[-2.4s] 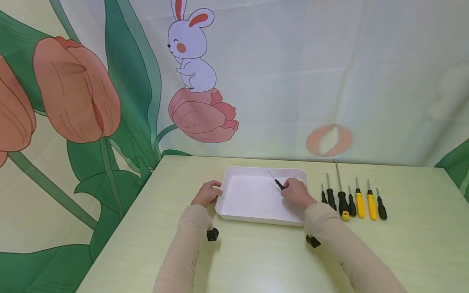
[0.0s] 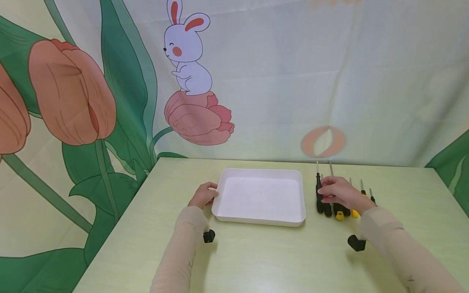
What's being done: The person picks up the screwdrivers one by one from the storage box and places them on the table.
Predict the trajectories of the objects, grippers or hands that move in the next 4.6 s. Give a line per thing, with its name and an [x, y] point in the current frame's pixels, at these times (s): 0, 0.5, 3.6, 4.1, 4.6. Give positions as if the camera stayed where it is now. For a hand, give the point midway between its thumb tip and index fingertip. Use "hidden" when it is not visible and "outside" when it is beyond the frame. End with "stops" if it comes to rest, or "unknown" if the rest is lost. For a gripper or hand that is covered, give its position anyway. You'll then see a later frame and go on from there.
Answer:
small black-handled screwdriver: [319, 182] [337, 180] hidden hidden hidden
right hand: [304, 183] [319, 181] unknown

